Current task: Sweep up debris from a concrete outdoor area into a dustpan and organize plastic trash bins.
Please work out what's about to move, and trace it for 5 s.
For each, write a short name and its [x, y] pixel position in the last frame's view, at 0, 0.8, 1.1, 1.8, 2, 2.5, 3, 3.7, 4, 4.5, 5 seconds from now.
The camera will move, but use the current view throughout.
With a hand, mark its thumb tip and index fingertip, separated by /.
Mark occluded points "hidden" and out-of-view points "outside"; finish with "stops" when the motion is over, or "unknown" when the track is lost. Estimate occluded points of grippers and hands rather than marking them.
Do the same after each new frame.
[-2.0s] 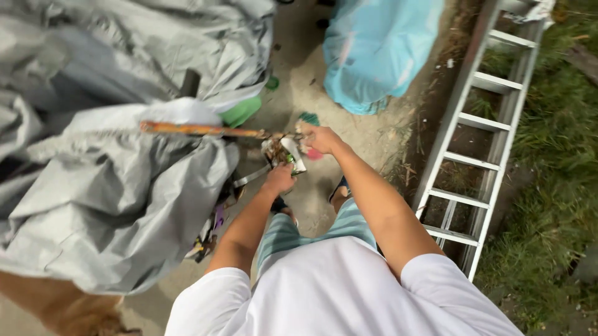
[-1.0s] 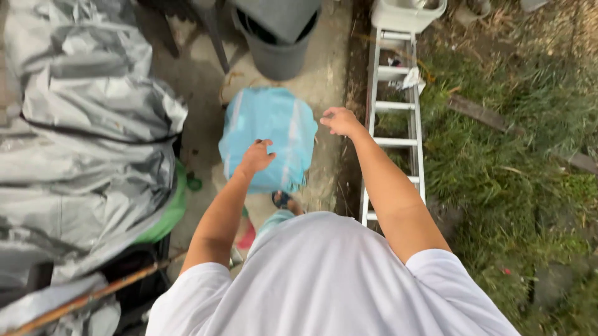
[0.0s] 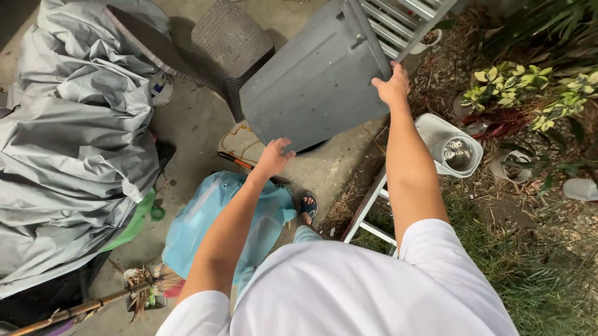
large gray trash bin: [313, 82] [322, 81] [335, 81] [250, 137] [187, 196] [106, 327] outside outside [117, 290] [175, 192] [190, 179]
round gray bin lid: [371, 37] [382, 61] [405, 35] [359, 95] [325, 124] [211, 161] [83, 285] [208, 172] [269, 107] [297, 101] [302, 111]
left hand: [295, 153]/[290, 141] [359, 45]/[349, 46] [337, 48]/[326, 60] [196, 162]/[180, 157] [139, 236]/[114, 237] outside outside outside [132, 305]/[113, 321] [178, 234]/[162, 241] [184, 234]/[169, 241]
right hand: [372, 80]/[398, 59] [365, 98]/[377, 75] [401, 101]/[412, 71] [381, 120]/[381, 95] [361, 138]/[357, 119] [264, 157]/[244, 138] [152, 240]/[114, 236] [255, 173]/[235, 155] [295, 116]/[282, 90] [299, 142]/[291, 119] [302, 163]/[291, 145]

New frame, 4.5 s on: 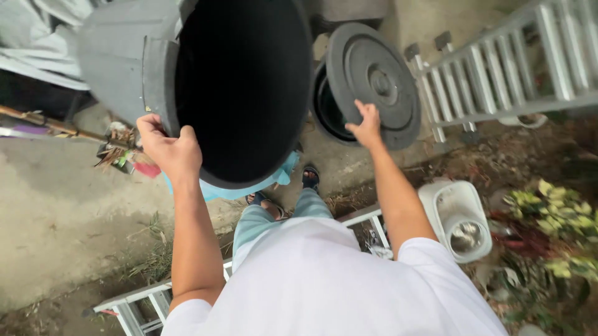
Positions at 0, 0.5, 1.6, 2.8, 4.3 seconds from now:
large gray trash bin: [210, 84] [229, 86] [236, 40] [262, 48] [308, 76]
round gray bin lid: [376, 86] [367, 99] [419, 133] [344, 164] [344, 164]
smaller dark gray trash bin: [329, 105] [329, 105] [329, 105] [375, 90] [443, 122]
dirty black bucket: [332, 105] [332, 105] [332, 105] [332, 105] [423, 132]
green plastic basin: [349, 106] [349, 106] [349, 106] [349, 106] [411, 133]
left hand: [184, 127]/[164, 121] [189, 131]/[171, 127] [201, 49]/[180, 30] [234, 62]/[222, 51] [287, 113]/[277, 110]
right hand: [346, 125]/[357, 98] [331, 146]/[334, 123] [439, 142]/[438, 146] [358, 142]/[357, 151] [389, 171]/[390, 171]

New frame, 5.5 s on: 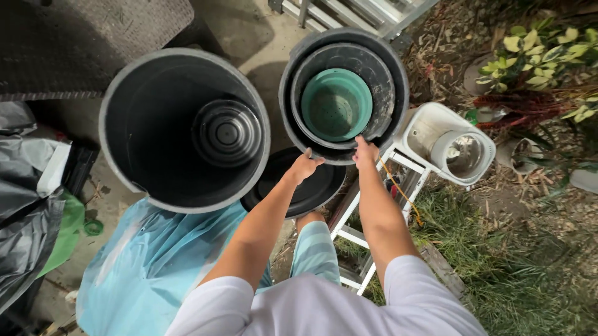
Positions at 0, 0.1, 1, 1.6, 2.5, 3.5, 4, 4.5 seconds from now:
dirty black bucket: [342, 95] [350, 91] [277, 56] [199, 129] [174, 108] [155, 125] [279, 96] [380, 87]
green plastic basin: [336, 105] [341, 103] [259, 58] [199, 125] [181, 117] [180, 116] [288, 82] [369, 99]
left hand: [322, 160]/[307, 148] [325, 156]/[309, 149] [239, 177]/[228, 158] [152, 233]/[128, 206] [158, 190]/[144, 179] [158, 221]/[150, 205] [246, 178]/[243, 168] [294, 200]/[282, 181]
right hand: [358, 136]/[359, 145] [363, 135]/[366, 138] [355, 136]/[370, 120] [255, 136]/[261, 132] [306, 70]/[302, 55] [310, 198]/[309, 192] [298, 201]/[297, 185] [370, 147]/[365, 147]

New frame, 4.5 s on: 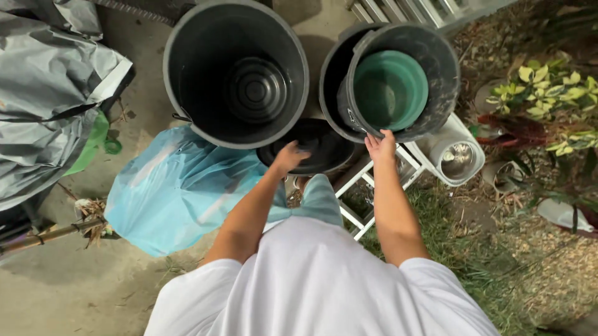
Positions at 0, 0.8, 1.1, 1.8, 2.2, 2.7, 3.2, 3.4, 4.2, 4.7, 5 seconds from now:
large gray trash bin: [239, 77] [239, 77] [239, 77] [239, 77] [239, 77] [239, 77] [239, 77] [239, 77] [226, 113] [116, 227] outside
round gray bin lid: [308, 147] [298, 142] [303, 142] [360, 104] [368, 84] [229, 79] [217, 68] [218, 66] [211, 67] [19, 200] outside
smaller dark gray trash bin: [369, 84] [369, 84] [369, 84] [369, 84] [369, 84] [369, 84] [369, 84] [361, 80] [343, 72] stops
dirty black bucket: [402, 82] [369, 84] [369, 84] [369, 84] [369, 84] [369, 84] [369, 84] [363, 84] [336, 73] stops
green plastic basin: [390, 91] [359, 88] [359, 88] [359, 88] [359, 88] [359, 88] [359, 88] [354, 87] [330, 79] stops
left hand: [312, 155]/[304, 139] [252, 145]/[256, 147] [274, 174]/[268, 152] [302, 120]/[301, 118] [310, 116]/[308, 109] [230, 141]/[215, 144] [226, 129]/[209, 142] [222, 126]/[216, 134] [221, 126]/[217, 124] [133, 232]/[126, 218] [99, 296]/[97, 281]
right hand: [383, 129]/[378, 128] [318, 152]/[319, 159] [315, 158]/[313, 158] [384, 165]/[369, 162] [400, 146]/[404, 139] [304, 100]/[309, 88] [335, 128]/[335, 134] [350, 128]/[345, 133] [298, 98]/[291, 98] [175, 161]/[183, 151] [47, 317]/[46, 311]

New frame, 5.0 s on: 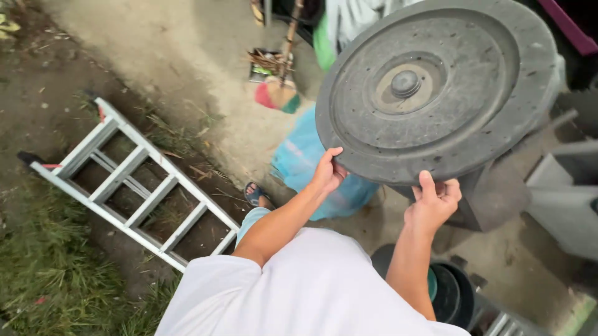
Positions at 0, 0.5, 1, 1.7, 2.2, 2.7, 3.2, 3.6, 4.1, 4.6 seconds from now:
large gray trash bin: [430, 159] [280, 5] [182, 21] outside outside outside stops
round gray bin lid: [430, 89] outside outside outside outside outside outside [46, 4] [77, 35] [85, 38]
left hand: [339, 146]/[346, 142] [190, 53]/[187, 43] outside outside outside outside outside outside [91, 15]/[77, 23] [108, 9]/[91, 19]
right hand: [425, 173]/[435, 177] [283, 34]/[290, 26] outside outside outside outside outside outside [101, 19]/[95, 12] [157, 6]/[162, 5]

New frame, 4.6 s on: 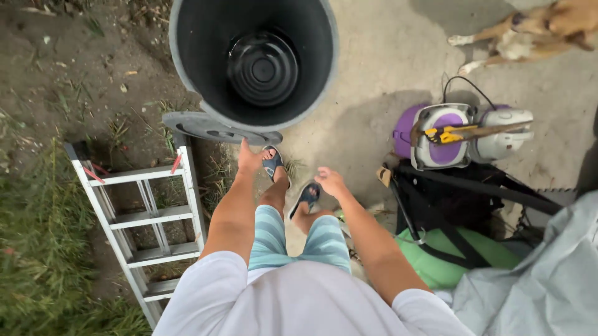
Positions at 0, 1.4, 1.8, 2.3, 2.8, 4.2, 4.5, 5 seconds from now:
broom with orange handle: [346, 235] [346, 235] [346, 235] [438, 296] outside [432, 220] [441, 213] [445, 183]
long-handled metal dustpan: [354, 211] [354, 211] [352, 206] [356, 204] [349, 177] [255, 31] [252, 45] [255, 14]
round gray bin lid: [221, 129] [238, 121] stops
bunch of dry leaves and litter: hidden [415, 255] [392, 238] [398, 237] [376, 221] [274, 98] [300, 114] hidden
left hand: [268, 150]/[244, 135] [420, 251]/[426, 249] [404, 225]/[403, 218] [382, 218]/[381, 214] [334, 236]/[330, 233] [283, 182]/[275, 175] [285, 185]/[271, 175] [314, 180]/[302, 167]
right hand: [315, 176]/[319, 167] [393, 261]/[398, 259] [402, 275]/[405, 273] [439, 295]/[429, 284] [407, 329]/[406, 318] [430, 222]/[425, 201] [438, 221]/[429, 200] [443, 198]/[438, 174]

